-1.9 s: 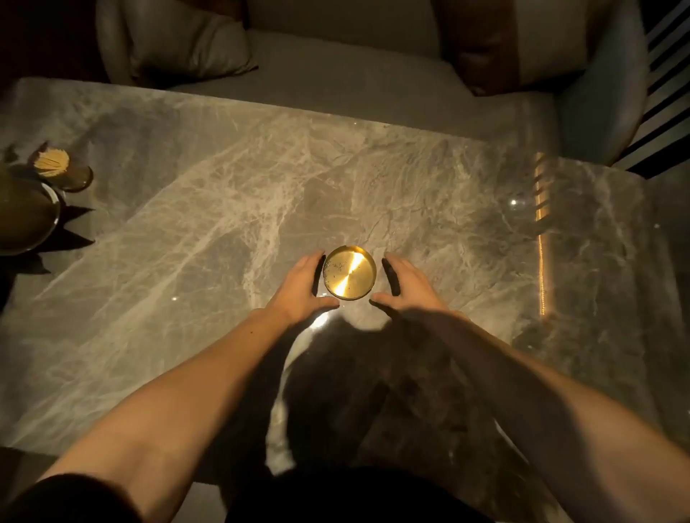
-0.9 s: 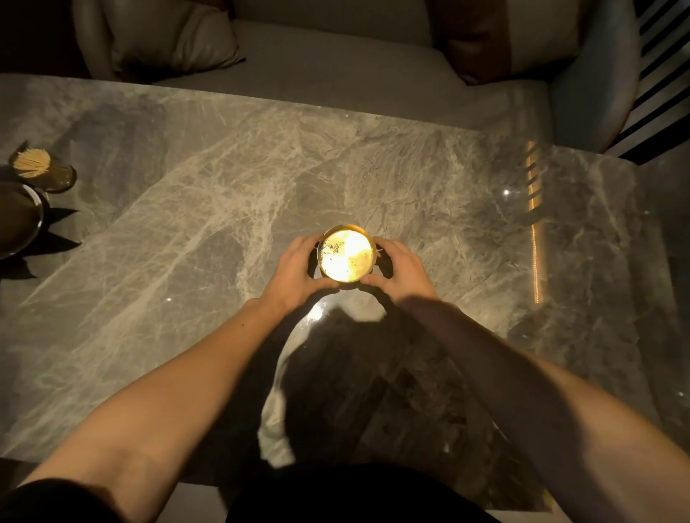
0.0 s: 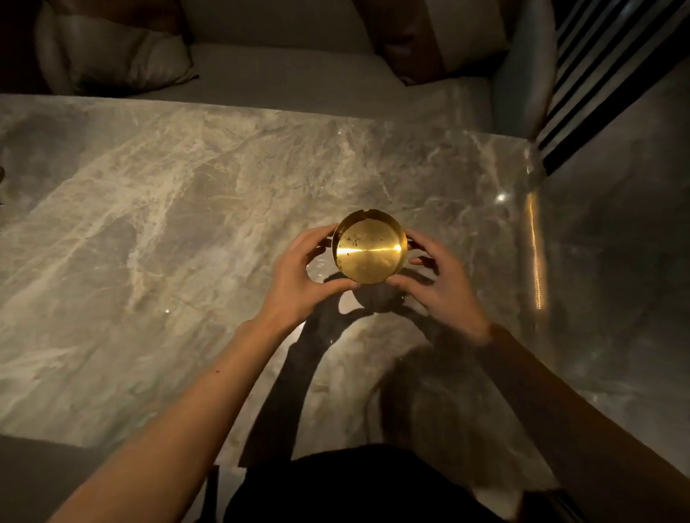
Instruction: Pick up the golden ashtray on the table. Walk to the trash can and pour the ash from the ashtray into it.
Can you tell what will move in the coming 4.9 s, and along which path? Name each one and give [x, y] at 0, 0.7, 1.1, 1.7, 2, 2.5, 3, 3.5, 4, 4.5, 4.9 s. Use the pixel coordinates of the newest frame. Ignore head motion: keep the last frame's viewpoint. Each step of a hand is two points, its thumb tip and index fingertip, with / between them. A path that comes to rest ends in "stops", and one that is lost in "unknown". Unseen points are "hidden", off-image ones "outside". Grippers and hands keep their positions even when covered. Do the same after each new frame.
round golden metal ashtray: [370, 247] [499, 276] [542, 294] [670, 319] [630, 327] [550, 335] [514, 335] [509, 332] [505, 334] [508, 331] [512, 332]
left hand: [366, 289]/[347, 230] [472, 313]/[460, 252] [517, 333]/[499, 264] [665, 345]/[627, 303] [634, 343]/[593, 313] [550, 340]/[533, 332] [510, 333]/[503, 333] [498, 326]/[500, 330] [496, 332]/[488, 332] [509, 343]/[490, 323] [517, 350]/[496, 321]
right hand: [393, 284]/[404, 232] [517, 318]/[530, 262] [558, 335]/[573, 275] outside/[682, 311] [643, 347]/[636, 323] [563, 345]/[557, 336] [522, 335]/[521, 336] [521, 332]/[514, 334] [519, 339]/[515, 333] [522, 337]/[517, 329] [525, 333]/[519, 328]

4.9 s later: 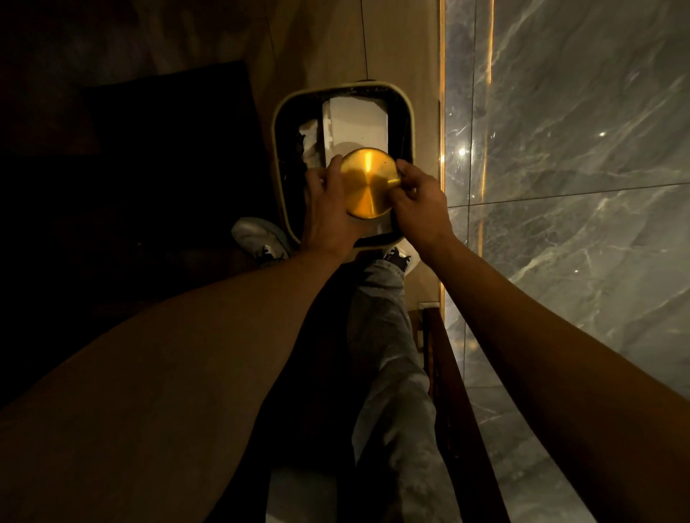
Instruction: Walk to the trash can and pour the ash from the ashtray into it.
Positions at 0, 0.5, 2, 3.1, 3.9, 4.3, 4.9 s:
round golden metal ashtray: [369, 183] [374, 183] [367, 193] [364, 182] [372, 184] [381, 210] [424, 251]
left hand: [380, 222]/[339, 161] [388, 223]/[354, 148] [395, 226]/[361, 167] [379, 220]/[355, 158] [389, 221]/[354, 171] [378, 195]/[368, 207] [412, 263]/[381, 215]
right hand: [394, 184]/[391, 167] [398, 188]/[403, 161] [376, 195]/[373, 149] [371, 189]/[368, 141] [408, 183]/[397, 158] [410, 188]/[398, 186] [479, 230]/[458, 224]

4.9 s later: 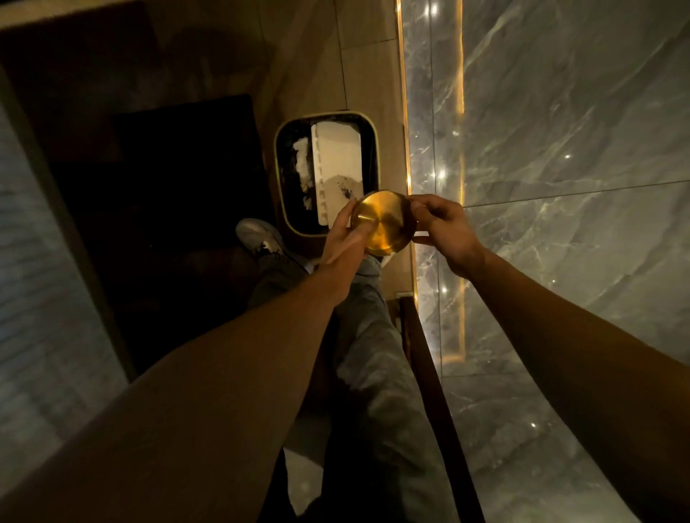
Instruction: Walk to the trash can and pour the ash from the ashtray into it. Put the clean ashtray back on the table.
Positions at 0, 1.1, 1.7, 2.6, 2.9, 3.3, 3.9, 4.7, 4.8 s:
round golden metal ashtray: [383, 222] hidden hidden outside outside outside outside outside outside

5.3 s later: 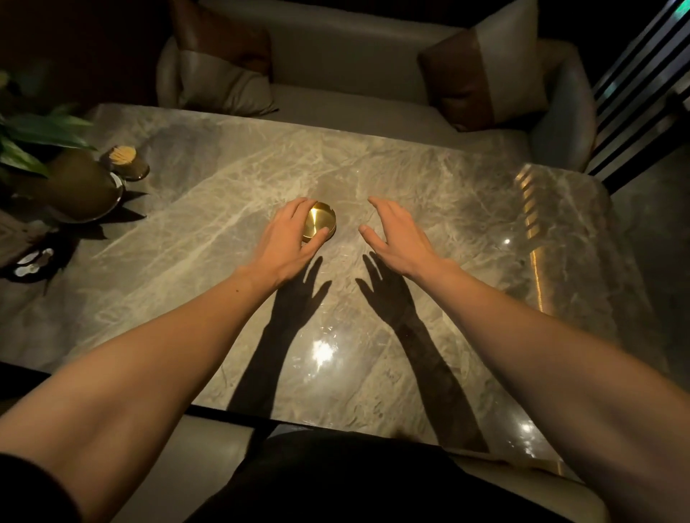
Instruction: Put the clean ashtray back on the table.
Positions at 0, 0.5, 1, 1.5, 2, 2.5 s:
round golden metal ashtray: [317, 221] [317, 221] [285, 222] [126, 261] [21, 302] outside
left hand: [327, 228]/[315, 202] [312, 248]/[292, 209] [287, 244]/[268, 217] [133, 287]/[94, 268] [42, 321]/outside [27, 335]/outside
right hand: [363, 225]/[372, 197] [327, 240]/[342, 205] [292, 240]/[301, 209] [141, 278]/[138, 239] [44, 309]/[36, 275] [22, 316]/[10, 295]

